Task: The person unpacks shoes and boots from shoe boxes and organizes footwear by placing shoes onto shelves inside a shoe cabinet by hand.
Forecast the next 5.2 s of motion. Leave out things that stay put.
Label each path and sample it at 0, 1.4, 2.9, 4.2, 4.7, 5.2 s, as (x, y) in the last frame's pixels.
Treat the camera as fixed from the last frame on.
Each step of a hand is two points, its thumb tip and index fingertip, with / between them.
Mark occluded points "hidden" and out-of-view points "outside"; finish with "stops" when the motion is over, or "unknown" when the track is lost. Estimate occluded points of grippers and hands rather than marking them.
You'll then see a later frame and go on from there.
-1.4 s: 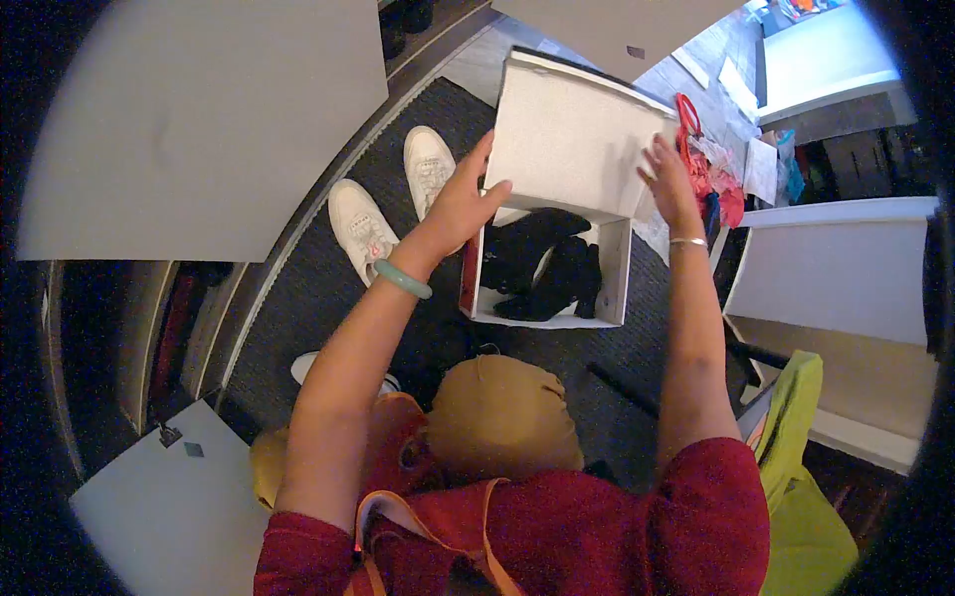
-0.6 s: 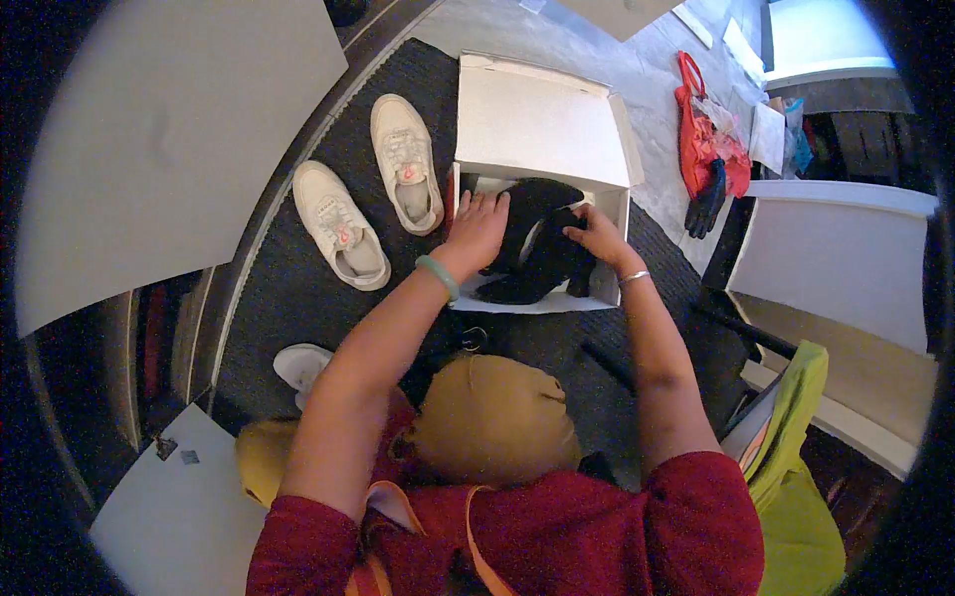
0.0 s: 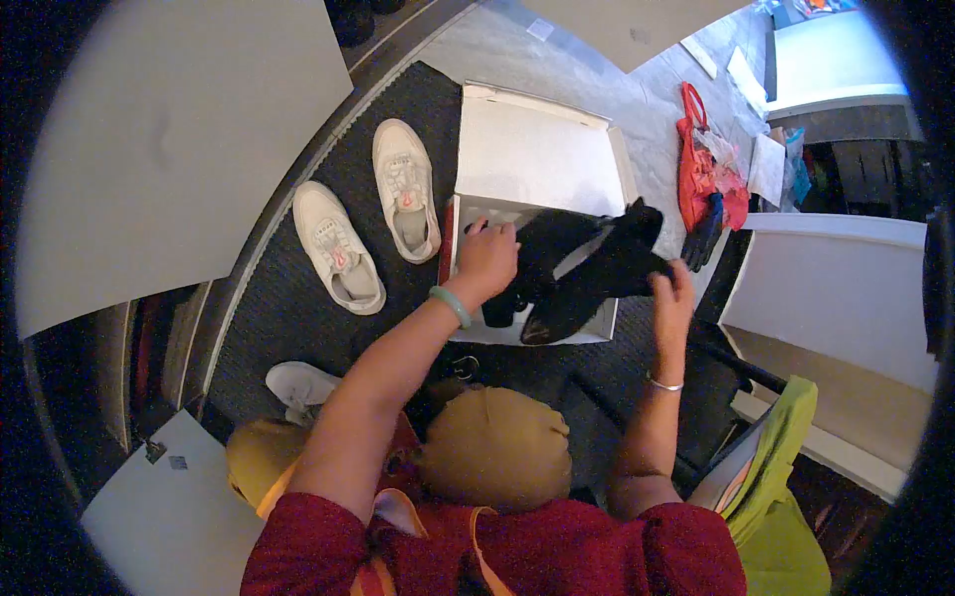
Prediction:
black ankle boot: (540, 250) (431, 230) (508, 180) (93, 463) (92, 452) (94, 437)
black ankle boot: (604, 276) (443, 231) (518, 275) (98, 447) (94, 454) (84, 407)
left hand: (511, 245)/(507, 237) (415, 255)/(406, 249) (325, 220)/(354, 203) (141, 458)/(103, 476) (125, 417)/(98, 433) (119, 426)/(98, 436)
right hand: (655, 276)/(657, 269) (499, 264)/(515, 269) (634, 172)/(596, 147) (66, 420)/(73, 411) (79, 451)/(76, 425) (123, 432)/(93, 369)

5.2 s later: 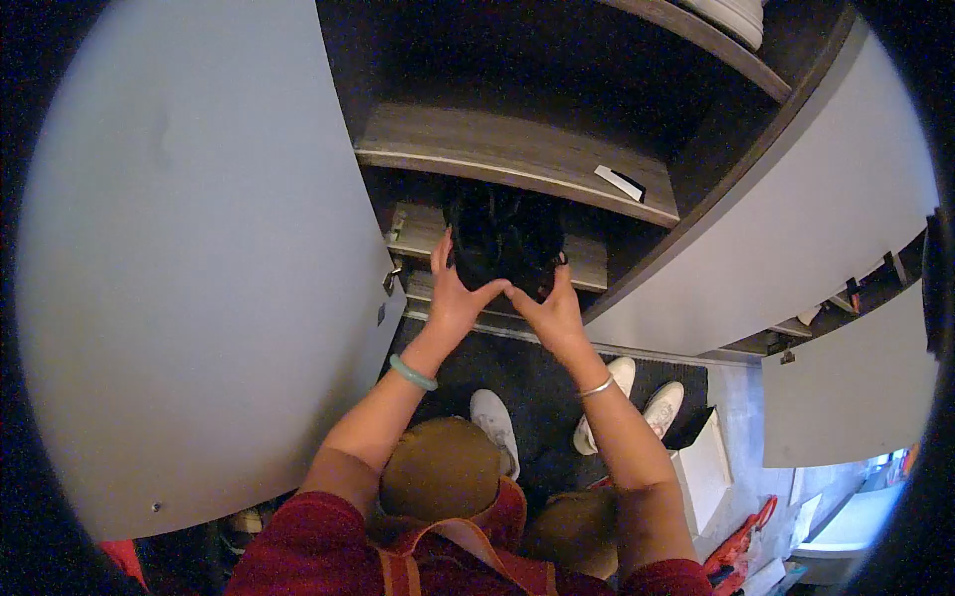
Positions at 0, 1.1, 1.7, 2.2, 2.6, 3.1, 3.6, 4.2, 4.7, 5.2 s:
red and white shoe box: (698, 477) (698, 477) (698, 477) (698, 477) (689, 502) (700, 507) (720, 518) stops
black ankle boot: (480, 235) (417, 193) (428, 200) stops
black ankle boot: (533, 241) (462, 195) (462, 206) stops
white sneaker with pink logo: (612, 390) (612, 390) (612, 390) (612, 390) (612, 390) (612, 390) (612, 390) (594, 409) (590, 365) (530, 267)
white sneaker with pink logo: (661, 410) (661, 410) (661, 410) (661, 410) (661, 410) (661, 410) (660, 420) (622, 433) (648, 395) (590, 285)
left hand: (505, 282)/(456, 229) (430, 199)/(394, 180) (471, 247)/(443, 207) (603, 421)/(638, 405) (585, 498)/(616, 489) (615, 535)/(641, 513) (624, 469)/(637, 447) (577, 425)/(573, 415) (541, 412)/(557, 375) (490, 282)/(508, 247)
right hand: (509, 291)/(551, 250) (442, 204)/(478, 186) (462, 225)/(487, 213) (629, 437)/(647, 414) (595, 509)/(613, 498) (632, 519)/(632, 520) (648, 453)/(663, 448) (616, 468)/(620, 456) (654, 446)/(657, 414) (602, 324)/(604, 298)

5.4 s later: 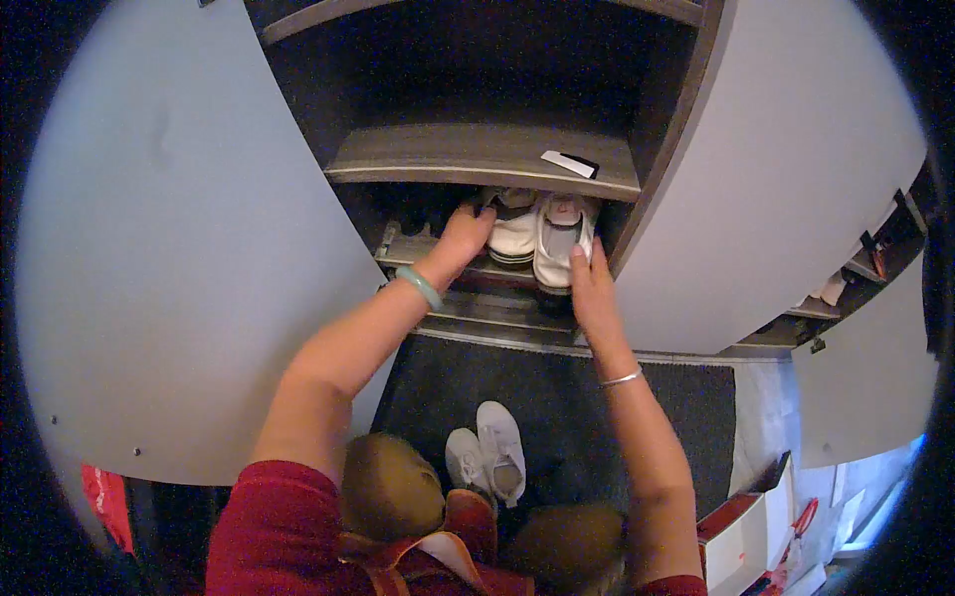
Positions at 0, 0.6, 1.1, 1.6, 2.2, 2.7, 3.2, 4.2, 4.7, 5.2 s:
white canvas shoe: (466, 460) (466, 460) (466, 460) (474, 478) (470, 451) (511, 368) (400, 160) (392, 117) (376, 120) (342, 132)
white canvas shoe: (501, 450) (501, 450) (501, 450) (500, 444) (503, 446) (604, 352) (493, 128) (451, 114) (447, 111) (423, 116)
left hand: (492, 218)/(489, 219) (530, 239)/(510, 207) (534, 239)/(504, 209) (480, 472)/(492, 463) (468, 464)/(482, 455) (492, 384)/(524, 373) (366, 92)/(389, 61) (415, 120)/(360, 84) (405, 131)/(396, 95) (384, 140)/(340, 117)
right hand: (576, 251)/(593, 238) (560, 245)/(572, 219) (553, 280)/(579, 245) (502, 479)/(503, 452) (515, 470)/(514, 452) (632, 414)/(622, 388) (526, 126)/(519, 136) (444, 128)/(486, 84) (471, 113)/(494, 80) (462, 130)/(490, 82)

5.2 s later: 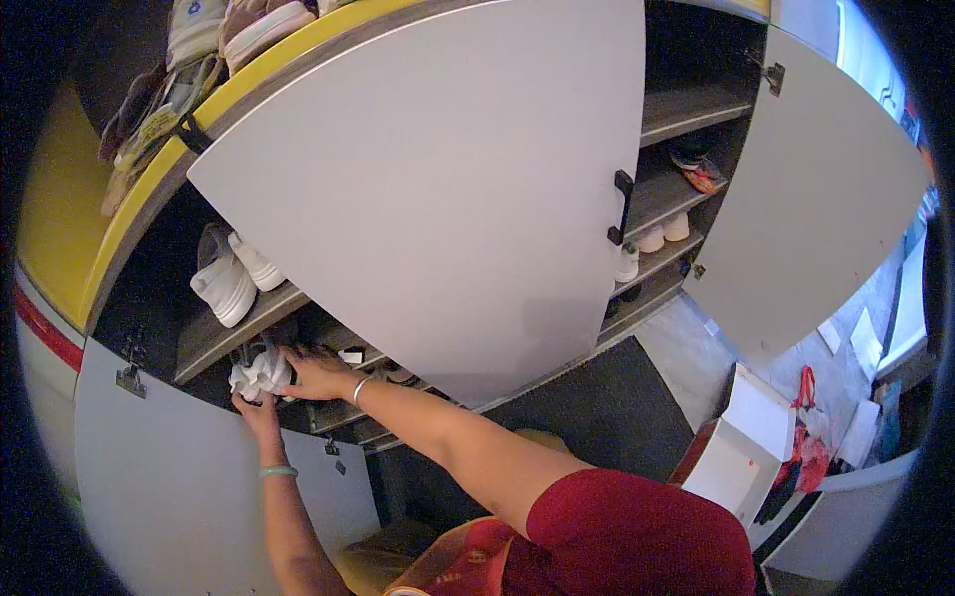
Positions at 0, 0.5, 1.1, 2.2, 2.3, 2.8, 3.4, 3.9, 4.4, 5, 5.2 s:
white canvas shoe: (245, 380) (257, 382) (422, 498) hidden hidden hidden (474, 467) stops
white canvas shoe: (272, 370) (281, 371) (454, 484) (509, 460) stops
cream sneaker with green heel: (651, 238) (651, 238) (651, 238) (643, 238) (641, 237) (661, 234) (574, 441) (289, 502) (245, 401) (240, 391) (240, 391)
cream sneaker with green heel: (676, 226) (676, 226) (676, 226) (683, 217) (676, 218) (685, 218) (627, 417) (330, 435) (273, 372) stops
left hand: (265, 387)/(237, 382) (279, 399)/(257, 389) (449, 517)/(424, 513) (662, 249)/(664, 220) (660, 244)/(657, 218) (660, 247)/(660, 235) (588, 474)/(593, 446) (322, 543)/(304, 525) (248, 420)/(234, 401) (256, 415)/(225, 388) (260, 414)/(224, 389)
right hand: (283, 395)/(283, 343) (296, 414)/(296, 355) (465, 519)/(463, 486) (667, 225)/(672, 207) (661, 223)/(667, 205) (674, 231)/(675, 223) (650, 446)/(658, 436) (379, 485)/(365, 464) (269, 393)/(255, 372) (281, 396)/(256, 357) (282, 397)/(261, 355)

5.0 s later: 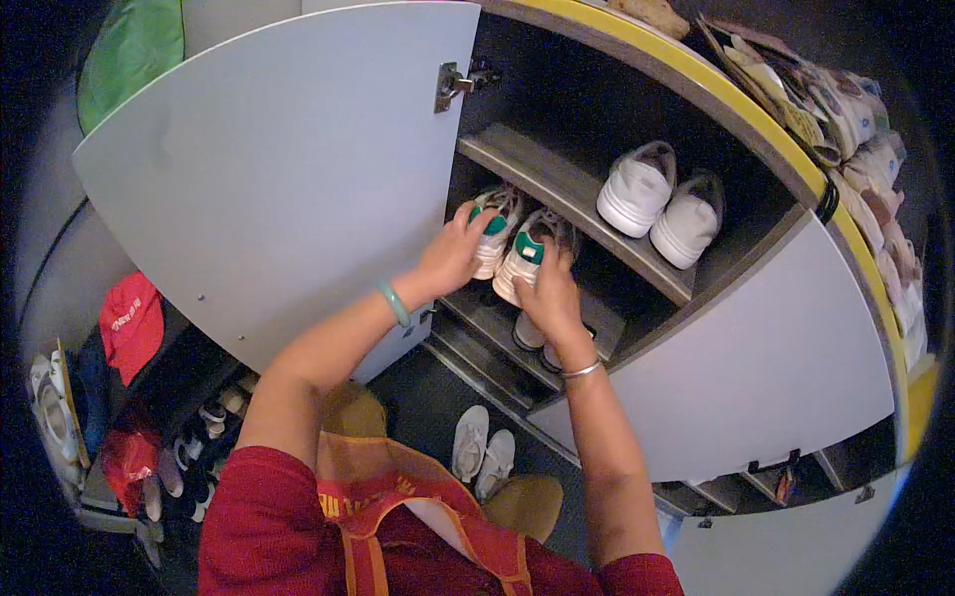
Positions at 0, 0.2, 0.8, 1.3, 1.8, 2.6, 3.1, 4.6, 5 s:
left hand: (476, 255)/(492, 212) (479, 260)/(492, 211) (497, 230)/(505, 192) (540, 302)/(558, 269) (558, 339)/(570, 313) (709, 504)/(743, 491) (714, 494)/(725, 486) (865, 278)/(900, 251) (855, 293)/(882, 239)
right hand: (522, 281)/(549, 238) (522, 283)/(556, 244) (532, 249)/(556, 234) (594, 309)/(598, 294) (569, 341)/(569, 328) (743, 474)/(747, 468) (724, 464)/(734, 460) (866, 416)/(894, 389) (874, 312)/(893, 297)

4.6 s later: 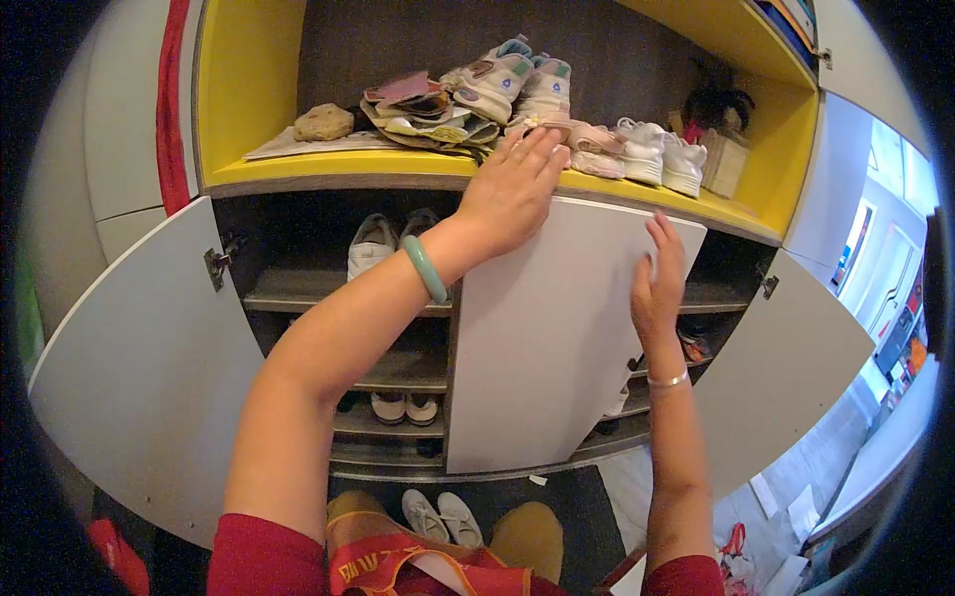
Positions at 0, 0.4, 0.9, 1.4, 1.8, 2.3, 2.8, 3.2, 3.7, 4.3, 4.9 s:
white lace-up sneaker: (642, 152) (642, 152) (642, 152) (642, 152) (642, 152) (640, 138) (637, 139) (661, 118) (532, 389) (396, 366) (415, 348)
white lace-up sneaker: (682, 164) (682, 164) (682, 164) (682, 164) (682, 164) (685, 163) (675, 153) (702, 144) (642, 388) (442, 381) (428, 339)
left hand: (546, 191)/(563, 147) (552, 204)/(546, 153) (551, 197)/(548, 153) (551, 196)/(546, 152) (547, 189)/(532, 153) (657, 195)/(666, 154) (657, 161)/(645, 139) (675, 165)/(672, 150) (546, 552)/(533, 535) (390, 408)/(393, 396) (394, 350)/(389, 328)
right hand: (648, 261)/(653, 224) (588, 198)/(598, 175) (589, 212)/(599, 186) (590, 213)/(598, 186) (586, 211)/(592, 181) (661, 194)/(665, 166) (670, 172)/(698, 160) (691, 166)/(714, 167) (622, 474)/(664, 416) (427, 428)/(444, 405) (407, 372)/(420, 347)

